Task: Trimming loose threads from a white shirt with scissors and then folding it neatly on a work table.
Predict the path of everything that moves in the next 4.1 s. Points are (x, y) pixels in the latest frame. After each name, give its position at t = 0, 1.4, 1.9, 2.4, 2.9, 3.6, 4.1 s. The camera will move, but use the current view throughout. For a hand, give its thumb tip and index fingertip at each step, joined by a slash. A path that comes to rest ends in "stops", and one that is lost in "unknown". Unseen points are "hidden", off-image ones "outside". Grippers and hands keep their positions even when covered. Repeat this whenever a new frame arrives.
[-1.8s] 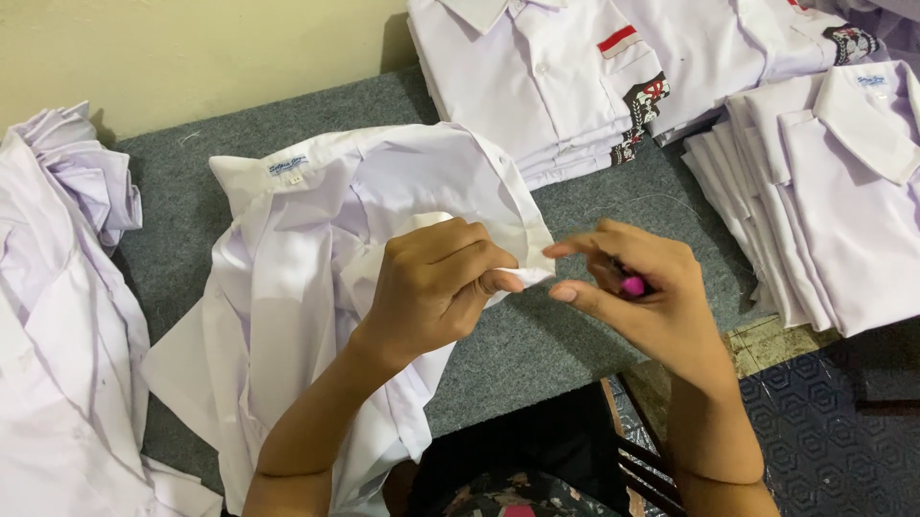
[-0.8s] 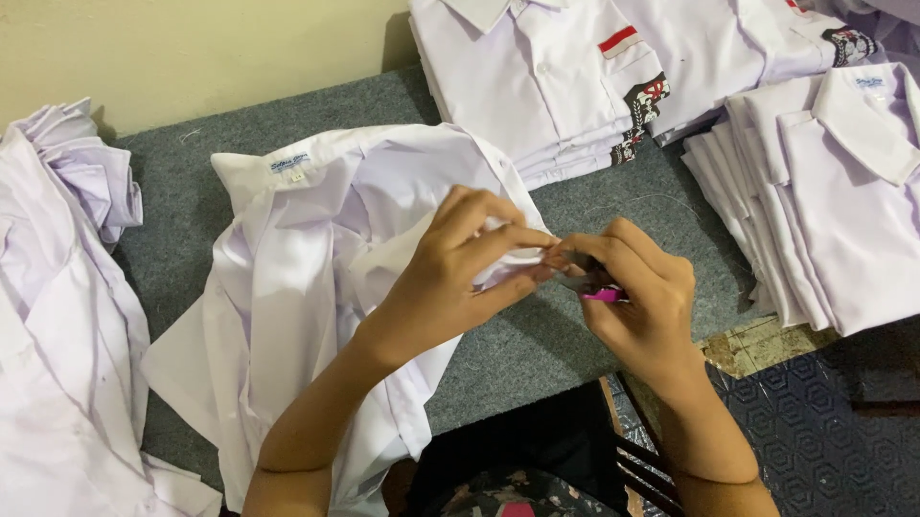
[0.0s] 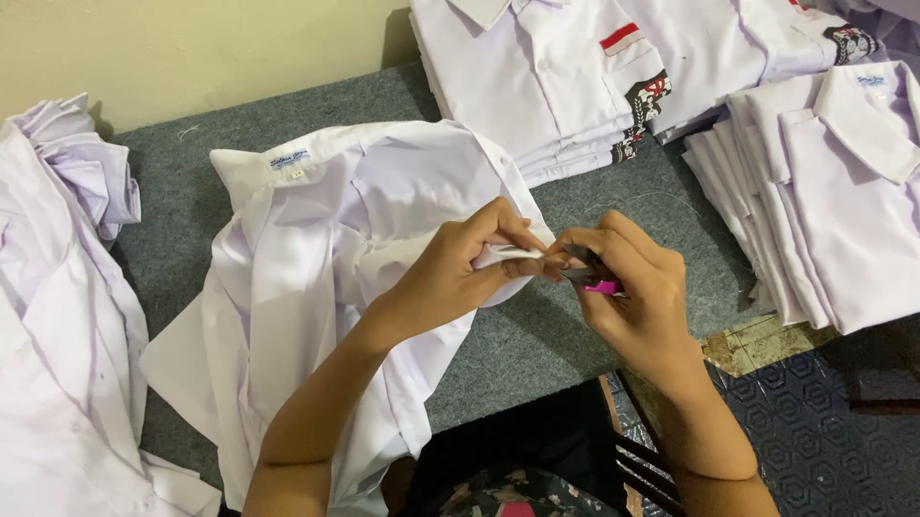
pink and black thread snips: (595, 276) (562, 272) (575, 267) (569, 271) stops
left hand: (536, 267)/(528, 250) (531, 278)/(520, 264) (542, 290)/(530, 272) (534, 287)/(521, 267) (531, 286)/(518, 267) (528, 277)/(514, 264) (532, 278)/(514, 264)
right hand: (562, 245)/(551, 254) (554, 294)/(547, 262) (565, 277)/(560, 267) (558, 285)/(551, 265) (558, 285)/(556, 266) (551, 287)/(554, 261) (550, 286)/(556, 263)

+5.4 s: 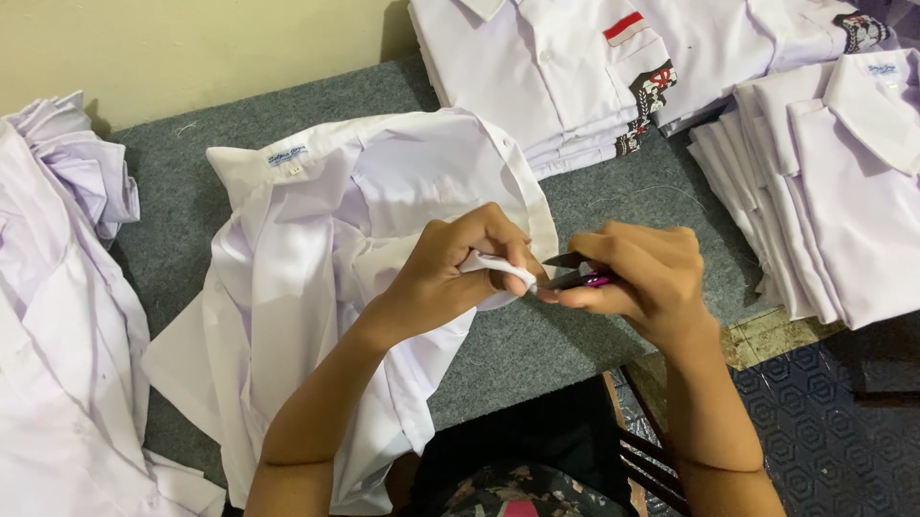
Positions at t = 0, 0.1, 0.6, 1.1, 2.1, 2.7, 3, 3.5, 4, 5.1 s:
white short-sleeved shirt: (342, 270) (342, 269) (341, 271) (341, 271) (342, 277) (354, 326) (350, 302) (353, 297) (350, 306) (356, 299)
pink and black thread snips: (584, 273) (590, 267) (602, 272) (629, 258) (690, 222) (606, 228) (580, 188) (563, 195) (632, 179) (561, 198)
left hand: (532, 286)/(522, 267) (537, 295)/(528, 274) (534, 282)/(530, 274) (531, 270)/(525, 230) (526, 260)/(514, 217) (482, 236)/(471, 216) (373, 191)/(354, 184) (354, 184)/(341, 189) (343, 183)/(333, 185) (334, 181)/(321, 184)
right hand: (561, 297)/(569, 256) (568, 293)/(570, 247) (540, 272)/(534, 249) (563, 244)/(557, 254) (616, 188)/(665, 125) (540, 261)/(550, 252) (548, 186)/(534, 208) (527, 220)/(529, 203) (581, 186)/(584, 169) (518, 206)/(523, 189)

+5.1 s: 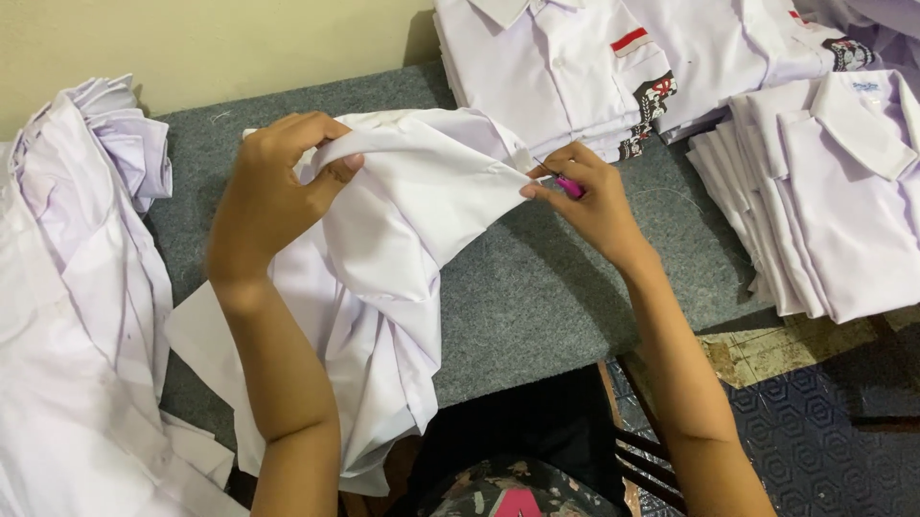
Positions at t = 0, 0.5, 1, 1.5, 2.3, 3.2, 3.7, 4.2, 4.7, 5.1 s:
white short-sleeved shirt: (374, 264) (370, 267) (393, 286) (412, 285) (423, 289) (405, 321) (411, 314) (411, 292) stops
pink and black thread snips: (566, 185) (604, 175) (734, 186) (767, 141) (765, 127) (671, 170) (715, 154) (771, 161) (774, 150) (779, 157)
left hand: (365, 148)/(353, 151) (382, 157)/(374, 145) (463, 217)/(451, 149) (472, 210)/(477, 205) (525, 216)/(521, 228) (483, 255)/(497, 247) (391, 290)/(428, 306) (399, 339)/(395, 320) (372, 354)/(343, 382) (319, 333)/(305, 319)
right hand: (526, 191)/(531, 176) (558, 184)/(567, 182) (677, 205)/(679, 188) (718, 174)/(724, 182) (718, 105)/(712, 111) (606, 181)/(655, 196) (643, 154)/(672, 156) (697, 145)/(714, 156) (707, 138)/(719, 142) (707, 137)/(732, 149)

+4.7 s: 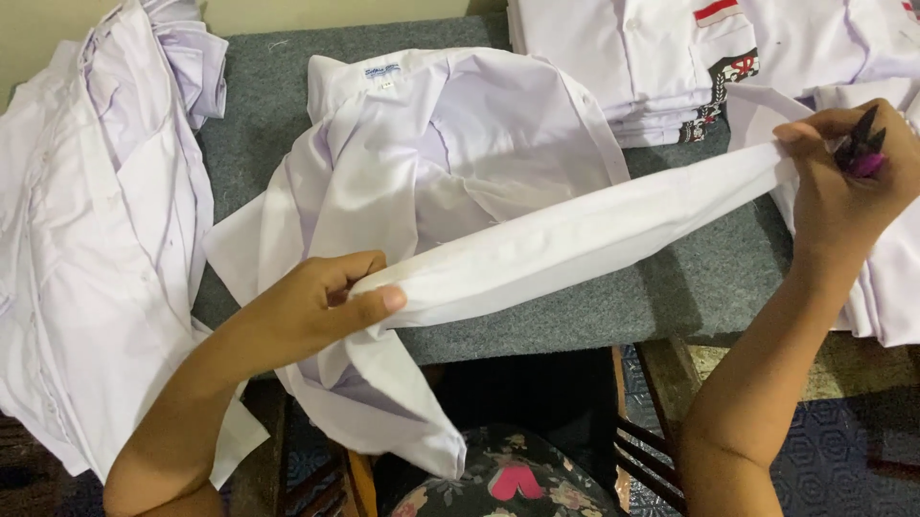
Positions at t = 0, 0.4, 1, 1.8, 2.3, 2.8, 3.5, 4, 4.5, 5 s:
white short-sleeved shirt: (446, 237) (443, 244) (444, 240) (427, 225) (431, 212) (450, 229) (466, 249) (465, 246) (473, 190) (471, 188)
pink and black thread snips: (861, 151) (864, 160) (855, 134) (844, 125) (840, 125) (777, 173) (739, 180) (560, 207) (553, 206) (515, 231)
left hand: (400, 293)/(368, 316) (350, 269)/(339, 253) (288, 308)/(299, 311) (169, 170)/(139, 200) (156, 134)/(132, 141) (196, 226)/(203, 221) (486, 216)/(479, 195) (491, 215)/(489, 218) (490, 226)/(490, 217) (484, 228)/(478, 211)
right hand: (786, 129)/(799, 135) (786, 129)/(812, 145) (791, 109)/(815, 123) (796, 103)/(806, 119) (795, 107)/(803, 126) (740, 194)/(756, 205) (708, 204)/(712, 205) (532, 230)/(536, 208) (524, 219)/(517, 210) (509, 231)/(501, 220)

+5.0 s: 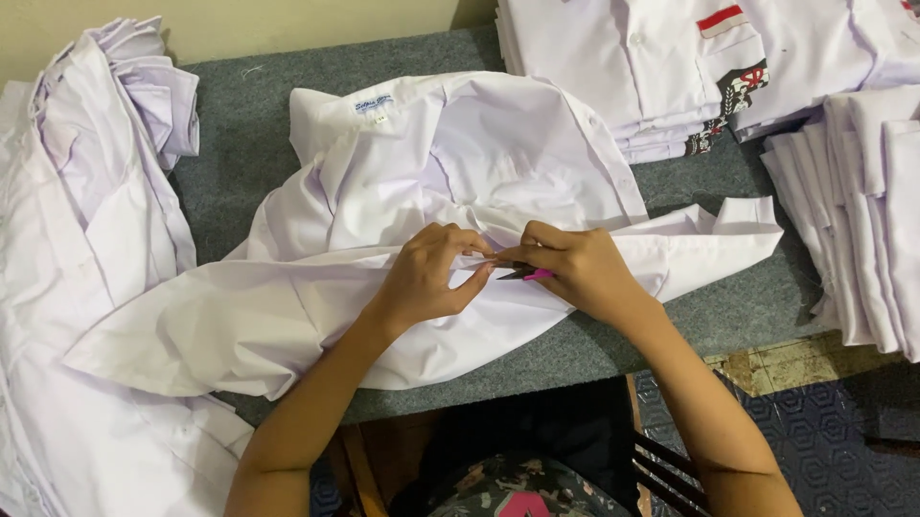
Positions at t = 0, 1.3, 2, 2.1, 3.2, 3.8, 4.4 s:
white short-sleeved shirt: (474, 223) (458, 229) (459, 229) (459, 229) (455, 269) (461, 312) (452, 308)
pink and black thread snips: (529, 273) (646, 180) (663, 195) (677, 192) stops
left hand: (491, 265)/(485, 249) (493, 275)/(492, 268) (492, 278)/(491, 271) (492, 281)/(491, 276) (424, 356)/(429, 310) (344, 459)/(335, 411) (240, 407)/(260, 398)
right hand: (518, 266)/(509, 255) (611, 191)/(625, 174) (655, 174)/(663, 156) (653, 178)/(658, 171) (629, 386)/(613, 388) (658, 446)/(624, 455) (672, 405)/(657, 399)

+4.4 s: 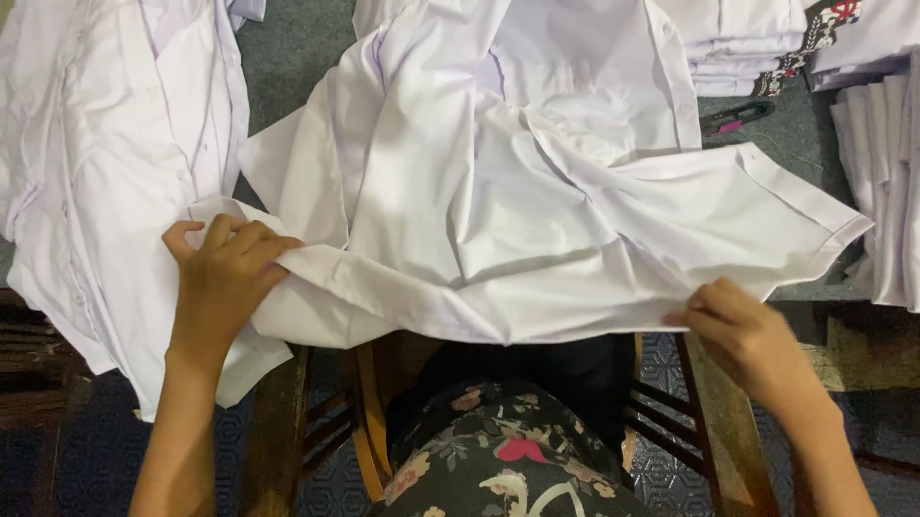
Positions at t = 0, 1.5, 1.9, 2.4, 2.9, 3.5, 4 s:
white short-sleeved shirt: (489, 194) (487, 217) (496, 208) (521, 191) (584, 187) (592, 183) (518, 193)
left hand: (277, 252)/(296, 247) (342, 174)/(308, 149) (334, 167)/(292, 148) (414, 169)/(406, 127) (490, 148)/(488, 140) (349, 57)/(399, 41) (135, 64)/(132, 12)
right hand: (684, 326)/(671, 319) (577, 301)/(569, 275) (593, 239)/(603, 222) (608, 241)/(607, 222) (591, 262)/(593, 227) (715, 299)/(727, 297) (755, 228)/(761, 247)

